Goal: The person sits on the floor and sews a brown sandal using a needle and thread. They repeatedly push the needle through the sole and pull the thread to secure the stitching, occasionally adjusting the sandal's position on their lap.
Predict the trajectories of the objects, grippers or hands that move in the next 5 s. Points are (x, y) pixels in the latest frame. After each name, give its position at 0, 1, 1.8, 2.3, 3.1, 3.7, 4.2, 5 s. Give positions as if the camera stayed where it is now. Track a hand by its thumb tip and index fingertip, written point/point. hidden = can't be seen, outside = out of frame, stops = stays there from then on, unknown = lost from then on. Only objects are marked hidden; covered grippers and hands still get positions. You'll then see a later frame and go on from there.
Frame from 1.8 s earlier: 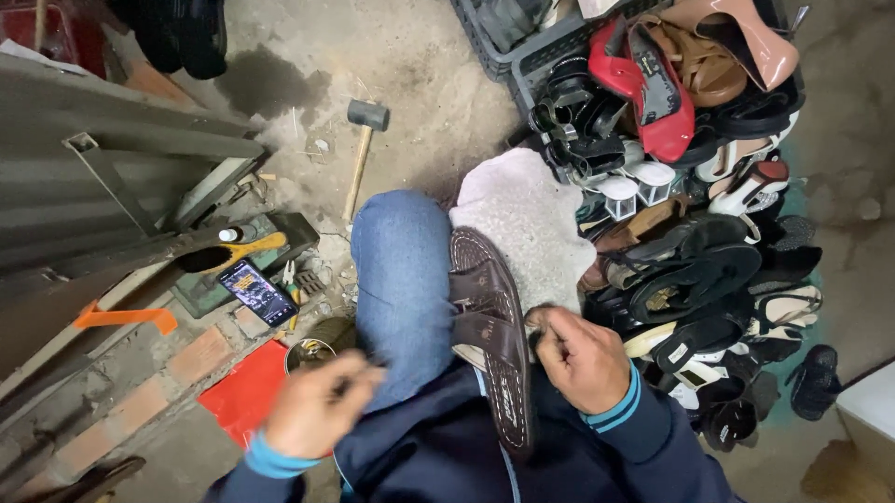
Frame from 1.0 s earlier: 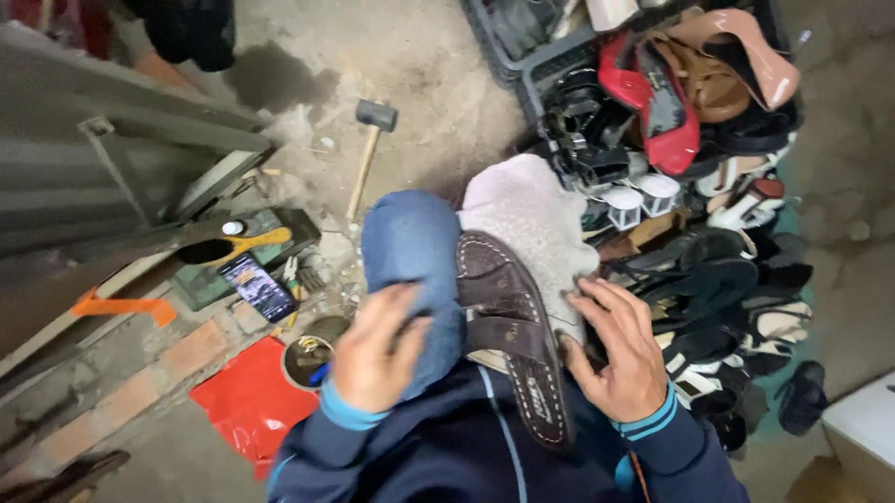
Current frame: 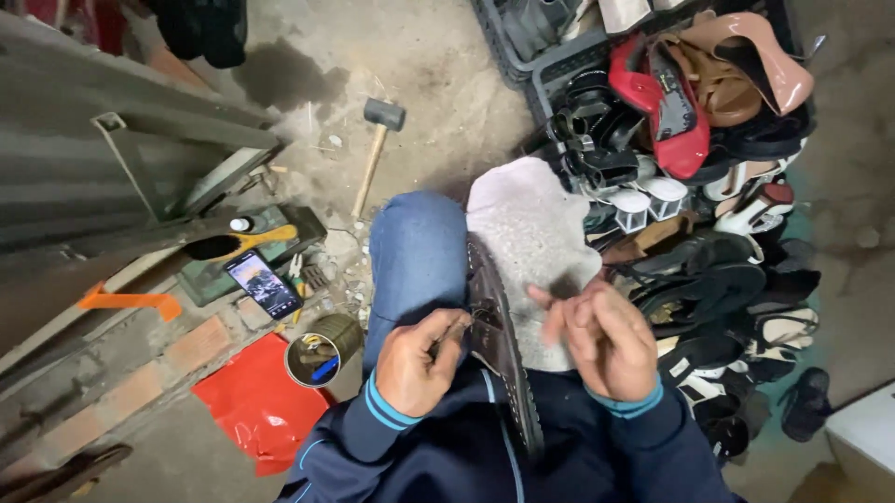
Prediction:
brown sandal: (501, 342) (517, 349) (557, 381) (436, 360) (425, 378) (460, 349) stops
sewing awl needle: (468, 324) (454, 300) hidden hidden hidden (424, 368) (415, 362) (421, 361)
dark sewing thread: (567, 323) (567, 323) (567, 323) (582, 337) (581, 326) hidden hidden (524, 351)
left hand: (452, 335)/(467, 321) (451, 306)/(463, 293) (490, 352)/(510, 331) (425, 293)/(446, 309) (389, 390)/(416, 351) (447, 357)/(454, 317) (447, 349)/(450, 320) (453, 347)/(460, 323)
right hand: (595, 300)/(584, 328) (590, 301)/(561, 313) (566, 384)/(574, 367) (478, 341)/(474, 339) (476, 368)/(489, 362) (488, 341)/(487, 312) (462, 341)/(489, 315) (570, 378)/(616, 407)

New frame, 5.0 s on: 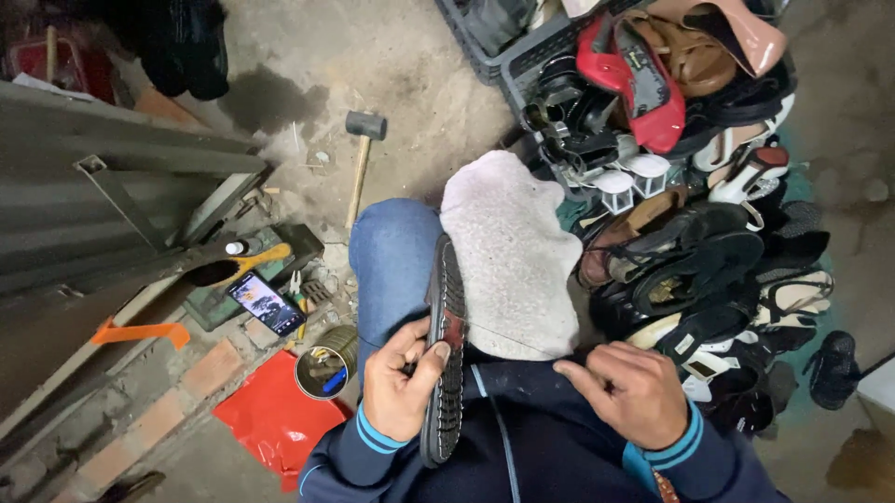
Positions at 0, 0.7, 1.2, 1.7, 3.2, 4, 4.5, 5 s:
brown sandal: (445, 349) (459, 352) (481, 337) (488, 336) (534, 278) (530, 275) (521, 273) (529, 298)
sewing awl needle: (411, 363) hidden hidden hidden hidden (495, 301) (480, 294) hidden
dark sewing thread: (515, 344) hidden hidden (560, 253) stops
left hand: (441, 347)/(447, 322) (419, 358)/(431, 345) (471, 375)/(478, 333) (474, 380)/(489, 333) (501, 322)/(507, 280) (511, 330)/(516, 285) (475, 304)/(492, 281) (463, 308)/(481, 277)
right hand: (561, 367)/(610, 391) (482, 324)/(489, 315) (511, 449)/(525, 324) (506, 394)/(512, 348) (581, 307)/(578, 256) (582, 306)/(580, 255) (559, 303)/(548, 246) (544, 333)/(555, 295)

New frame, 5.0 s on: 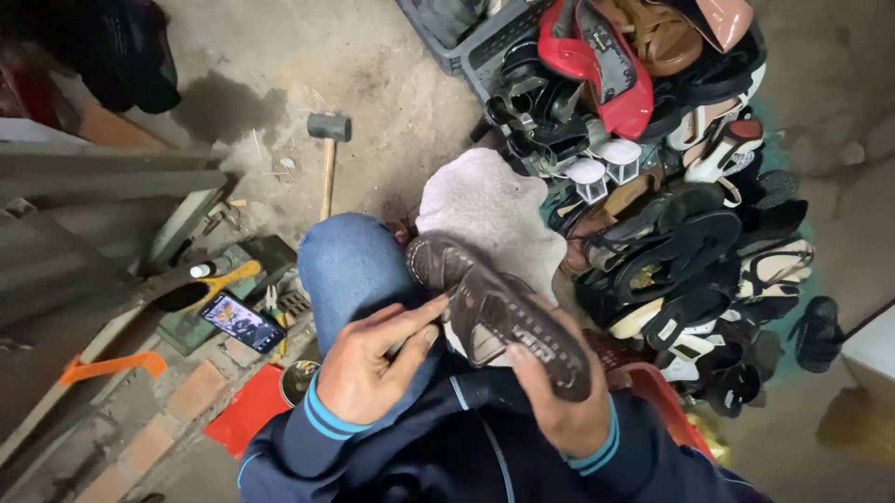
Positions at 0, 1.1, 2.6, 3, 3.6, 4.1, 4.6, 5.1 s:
brown sandal: (496, 314) (484, 338) (487, 333) (488, 333) (486, 333) (426, 358) (416, 364) (443, 367)
dark sewing thread: (525, 267) (525, 267) (525, 267) (525, 267) (525, 267) (523, 309) (538, 307) (550, 305)
left hand: (429, 332)/(446, 297) (432, 323)/(449, 301) (446, 321)/(460, 290) (447, 322)/(461, 289) (438, 315)/(458, 291) (403, 326)/(419, 319) (398, 340)/(415, 326) (414, 348)/(422, 340)
right hand: (515, 349)/(525, 307) (512, 388)/(505, 312) (517, 369)/(510, 308) (510, 376)/(507, 310) (511, 376)/(507, 311) (579, 338)/(565, 341) (480, 334)/(482, 332) (470, 331)/(462, 313)

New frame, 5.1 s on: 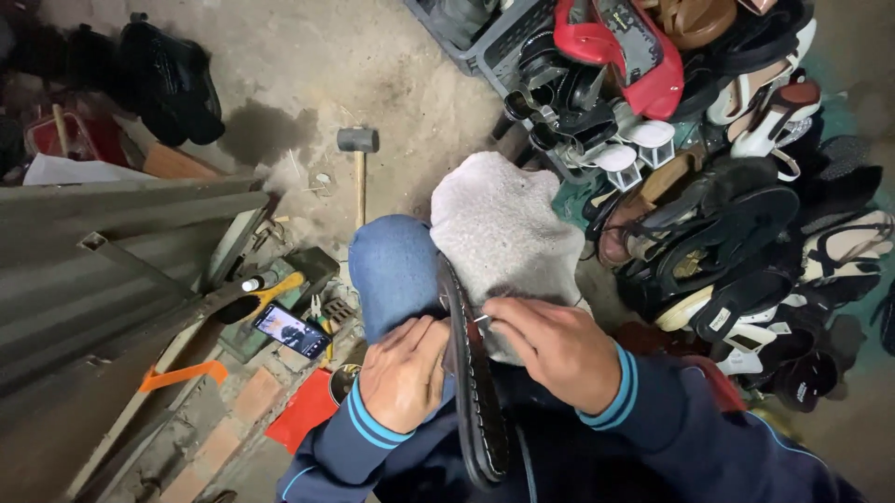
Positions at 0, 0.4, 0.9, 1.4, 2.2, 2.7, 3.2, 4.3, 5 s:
brown sandal: (470, 366) (469, 358) (462, 361) (456, 359) (477, 363) (431, 371) (436, 379) (479, 368) (510, 336)
sewing awl needle: (478, 320) (473, 304) (467, 309) (407, 356) (385, 364) (373, 368) (342, 391) (391, 369) (437, 413)
dark sewing thread: (576, 299) (490, 301) (488, 308) (577, 307) (590, 300) (577, 317) hidden (431, 329) (397, 358)
left hand: (440, 348)/(448, 340) (433, 341)/(444, 329) (438, 356)/(444, 315) (433, 358)/(396, 362) (447, 343)/(422, 349) (393, 373)/(362, 381) (357, 383)/(341, 419) (425, 360)/(402, 355) (469, 379)/(433, 414)
right hand: (494, 329)/(485, 312) (522, 315)/(502, 294) (517, 316)/(494, 301) (471, 338)/(458, 334) (494, 345)/(477, 340) (463, 336)/(433, 319) (464, 348)/(451, 320) (440, 332)/(446, 325) (529, 334)/(530, 297)

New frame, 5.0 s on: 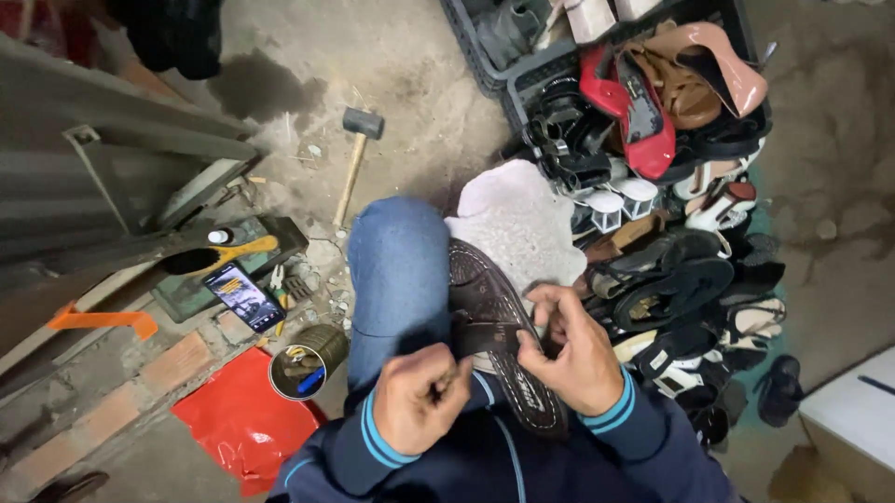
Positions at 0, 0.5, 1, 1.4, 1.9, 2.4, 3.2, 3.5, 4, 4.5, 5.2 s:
sewing awl needle: (435, 393) (453, 335) (483, 332) (457, 345) (147, 360) (461, 354) (465, 347) (470, 350) (472, 358) (474, 367) hidden
dark sewing thread: (392, 337) (382, 334) (372, 332) (387, 329) (419, 323) (385, 320) (385, 324) (379, 322) (396, 318) stops
left hand: (470, 365)/(431, 394) (444, 320)/(439, 306) (471, 316)/(474, 309) (464, 350)/(462, 349) (198, 341)/(207, 378) (450, 345)/(459, 331) (452, 354)/(471, 330) (449, 353)/(469, 332) (410, 367)/(417, 330) (462, 381)/(467, 342) (478, 310)/(492, 287)
right hand: (523, 336)/(532, 301) (534, 315)/(553, 343) (560, 356)/(599, 380) (558, 357)/(595, 380) (547, 352)/(568, 348) (520, 344)/(540, 363) (526, 402)/(531, 327) (537, 389)/(555, 393) (533, 418)/(546, 349) (567, 391)/(553, 326) (568, 374)/(538, 310)

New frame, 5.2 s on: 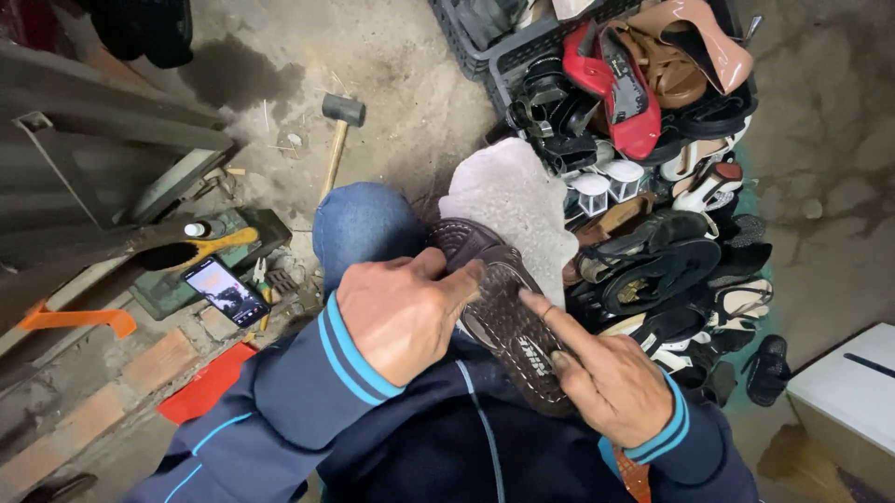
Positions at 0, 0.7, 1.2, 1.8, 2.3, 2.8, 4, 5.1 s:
brown sandal: (503, 316) (490, 308) (492, 309) (495, 304) (517, 295) (482, 319) (485, 316) (488, 314)
sewing awl needle: hidden hidden hidden hidden (478, 311) (454, 312) hidden hidden
left hand: (464, 292)/(478, 267) (448, 355)/(463, 314) (460, 358)/(470, 309) (466, 356)/(476, 307) (463, 324)/(474, 292) (420, 319)/(446, 296) (455, 300)/(458, 300) (455, 296)/(462, 300)
right hand: (558, 356)/(527, 291) (545, 356)/(526, 292) (545, 356)/(527, 292) (552, 355)/(529, 293) (531, 340)/(543, 314) (496, 365)/(499, 298) (512, 376)/(516, 285) (499, 359)/(518, 285)

